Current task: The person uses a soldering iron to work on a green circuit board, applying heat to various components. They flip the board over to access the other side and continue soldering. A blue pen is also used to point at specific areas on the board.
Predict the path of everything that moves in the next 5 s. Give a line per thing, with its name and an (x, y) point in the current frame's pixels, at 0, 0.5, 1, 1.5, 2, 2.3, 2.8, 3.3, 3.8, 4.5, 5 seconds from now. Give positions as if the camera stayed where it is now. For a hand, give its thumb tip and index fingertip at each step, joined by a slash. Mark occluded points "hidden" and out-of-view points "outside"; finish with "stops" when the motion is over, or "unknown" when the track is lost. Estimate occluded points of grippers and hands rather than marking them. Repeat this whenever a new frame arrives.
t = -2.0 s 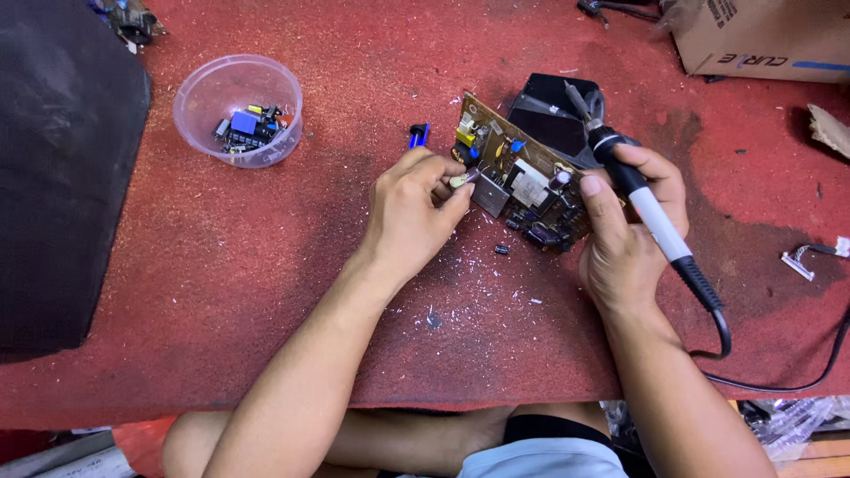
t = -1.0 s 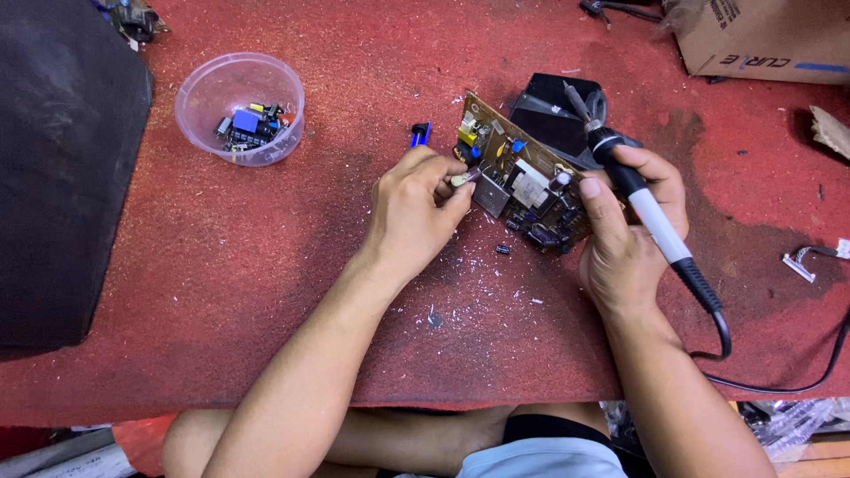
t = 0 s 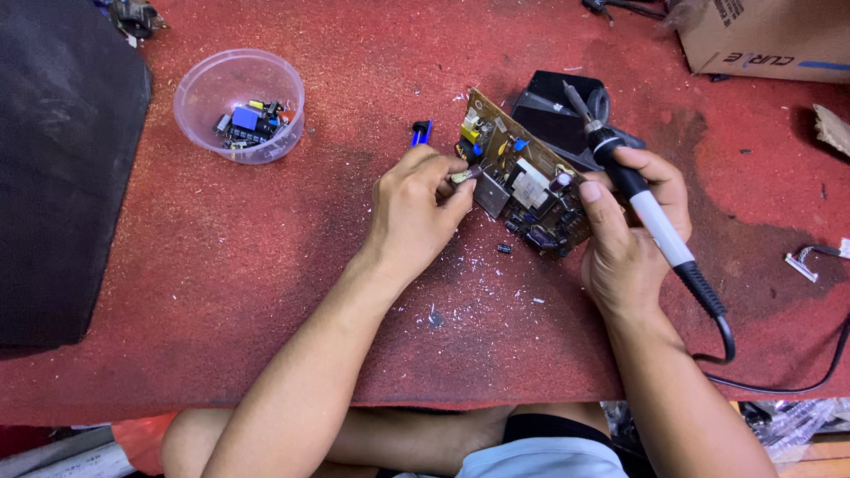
right hand: (587, 184)/(627, 156) (585, 188)/(626, 159) (584, 191)/(625, 161) (572, 194)/(623, 156) (564, 203)/(620, 157) (569, 197)/(608, 162) stops

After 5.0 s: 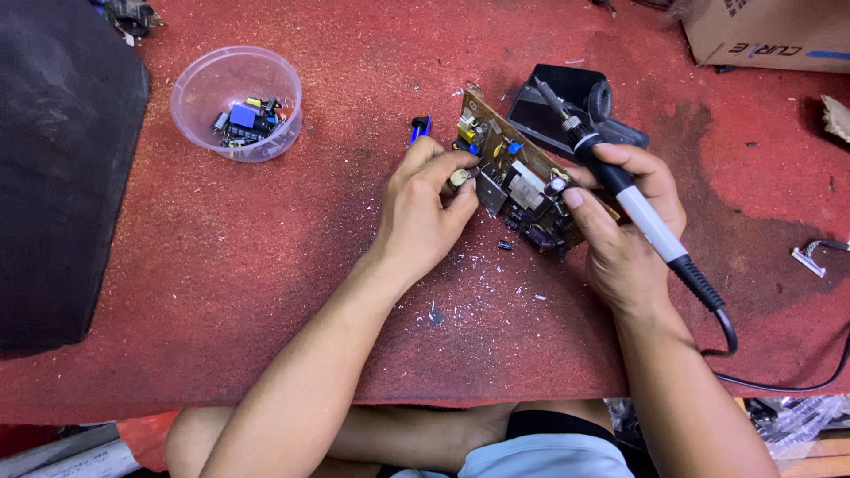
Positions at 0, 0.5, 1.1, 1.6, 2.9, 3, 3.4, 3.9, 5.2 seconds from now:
black and white soldering iron: (627, 191) (625, 191) (624, 194) (626, 193) (621, 194) (622, 190) (638, 178) (636, 158) (625, 171)
small capacitor with pale top: (461, 177) (463, 180) (464, 179) (466, 176) (464, 173) (464, 174) (453, 160) (480, 177) (520, 188)
left hand: (472, 183)/(475, 160) (472, 185)/(475, 160) (474, 184)/(476, 156) (473, 180)/(475, 156) (466, 180)/(468, 168) (469, 180)/(468, 170) (459, 167)/(461, 133) (487, 183)/(489, 168) (531, 195)/(522, 183)
right hand: (568, 191)/(605, 153) (567, 192)/(604, 154) (564, 195)/(602, 157) (563, 199)/(601, 157) (562, 199)/(597, 156) (566, 195)/(597, 153) (583, 177)/(621, 141) (566, 162)/(617, 108) (551, 169)/(585, 136)

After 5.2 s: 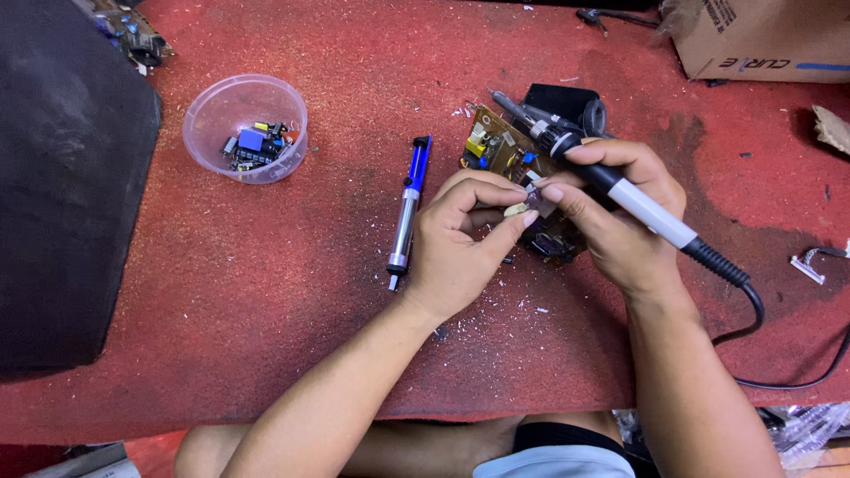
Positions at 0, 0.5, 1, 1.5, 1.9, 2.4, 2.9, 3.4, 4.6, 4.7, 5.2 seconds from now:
black and white soldering iron: (619, 189) (622, 188) (626, 187) (627, 188) (625, 190) (625, 192) (624, 192) (623, 192) (618, 202) (618, 204) (612, 208)
small capacitor with pale top: (518, 207) (518, 205) (473, 187) (470, 190) (471, 189) (471, 189) (470, 189) (469, 189) (466, 193) stops
left hand: (529, 213)/(520, 203) (528, 215)/(521, 196) (481, 192)/(477, 179) (482, 192)/(481, 175) (482, 191)/(482, 172) (482, 191)/(483, 173) (481, 190)/(482, 172) (480, 190)/(481, 172) (485, 189)/(480, 177) stops
right hand: (548, 187)/(580, 155) (554, 177)/(582, 152) (563, 170)/(592, 148) (566, 171)/(595, 147) (565, 174)/(596, 151) (564, 175)/(594, 151) (564, 176)/(595, 152) (563, 178)/(594, 153) (555, 186)/(586, 162) (556, 188)/(589, 163) (552, 193)/(583, 169)

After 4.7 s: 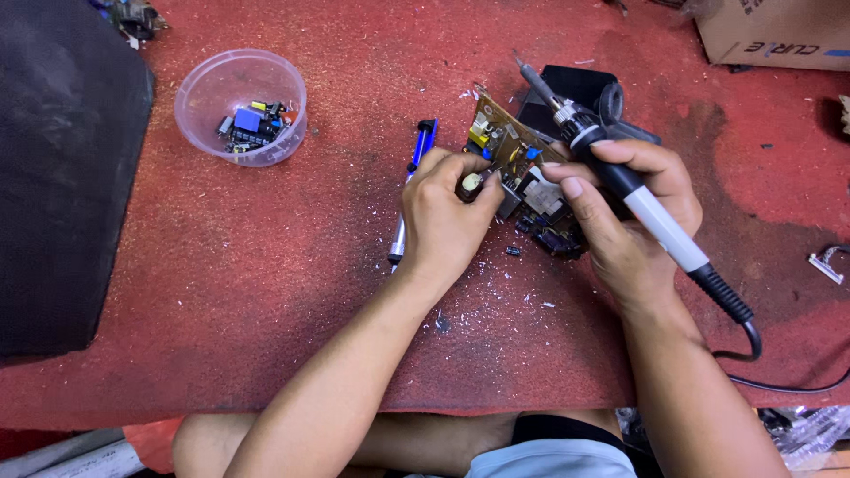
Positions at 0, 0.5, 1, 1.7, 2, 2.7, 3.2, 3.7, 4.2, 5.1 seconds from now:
black and white soldering iron: (636, 195) (629, 200) (629, 200) (639, 192) (638, 192) (637, 193) (637, 193) (639, 193) (631, 163) (558, 115)
right hand: (568, 177)/(606, 150) (564, 183)/(599, 156) (562, 183)/(595, 155) (571, 176)/(580, 159) (572, 175)/(608, 149) (569, 177)/(604, 149) (568, 175)/(600, 148) (561, 185)/(609, 149) (574, 178)/(599, 124) (513, 152)/(516, 105)

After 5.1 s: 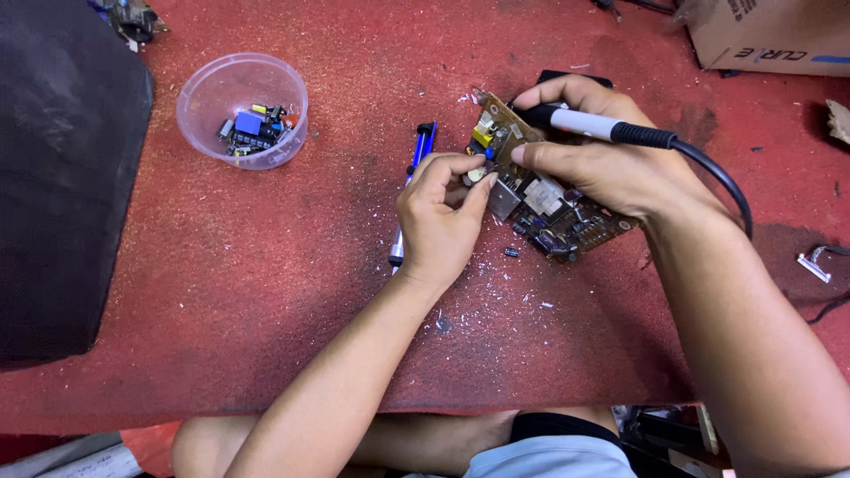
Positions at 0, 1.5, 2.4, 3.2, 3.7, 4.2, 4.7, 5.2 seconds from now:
black and white soldering iron: (558, 119) (555, 123) (555, 124) (553, 126) (551, 125) (551, 125) (551, 128) (565, 139)
left hand: (489, 173)/(482, 163) (486, 178)/(489, 167) (488, 178)/(488, 169) (489, 178)/(490, 169) (487, 179)/(488, 169) (491, 183)/(498, 170) (490, 180)/(491, 170) (484, 185)/(480, 173)
right hand: (515, 155)/(517, 109) (512, 155)/(517, 114) (513, 154)/(518, 112) (512, 156)/(515, 114) (508, 157)/(512, 114) (507, 158)/(512, 116) (508, 159)/(514, 114) (521, 181)/(527, 118)

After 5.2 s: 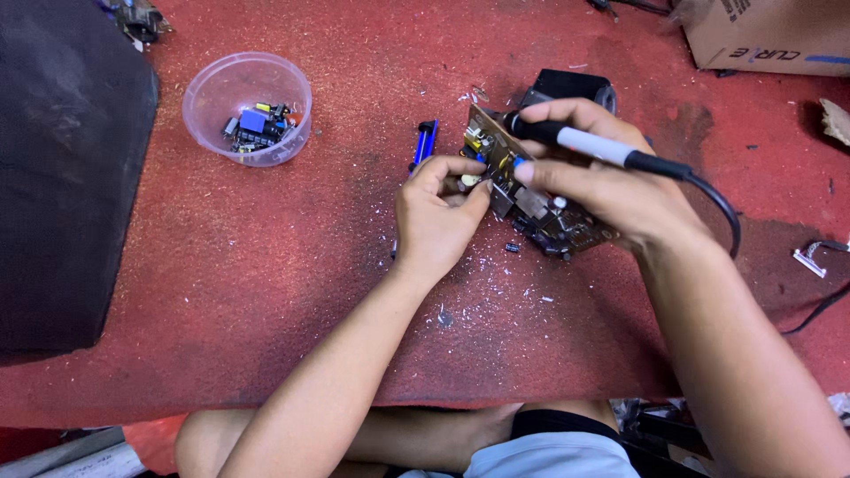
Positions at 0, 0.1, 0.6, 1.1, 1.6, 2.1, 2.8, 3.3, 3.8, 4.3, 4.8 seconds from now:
brown and green circuit board: (534, 190) (521, 190) (499, 204) (492, 200) (499, 193) (528, 184) (544, 171) (550, 160) (550, 161) (539, 170) (538, 168)
black and white soldering iron: (563, 137) (570, 142) (566, 206) (552, 214) (579, 188) (603, 149) (625, 104) (630, 96) (642, 94) (673, 110) (672, 272)
small capacitor with pale top: (470, 179) (467, 182) hidden hidden hidden (486, 171) (475, 172) (484, 183) (474, 177) hidden hidden
left hand: (484, 183)/(481, 171) (483, 181)/(481, 170) (439, 150)/(462, 154) (470, 165)/(460, 141) (430, 135)/(463, 145) (494, 182)/(481, 156) (463, 161)/(473, 157) (480, 173)/(486, 165) (462, 159)/(464, 156) (473, 170)/(472, 154) (471, 166)/(467, 153)
right hand: (521, 178)/(526, 117) (525, 191)/(536, 117) (472, 270)/(567, 158) (460, 274)/(558, 162) (485, 242)/(584, 138) (549, 193)/(594, 112) (575, 160)/(605, 73) (586, 122)/(596, 65) (584, 100)/(614, 63) (644, 96)/(654, 52) (640, 236)/(628, 227)

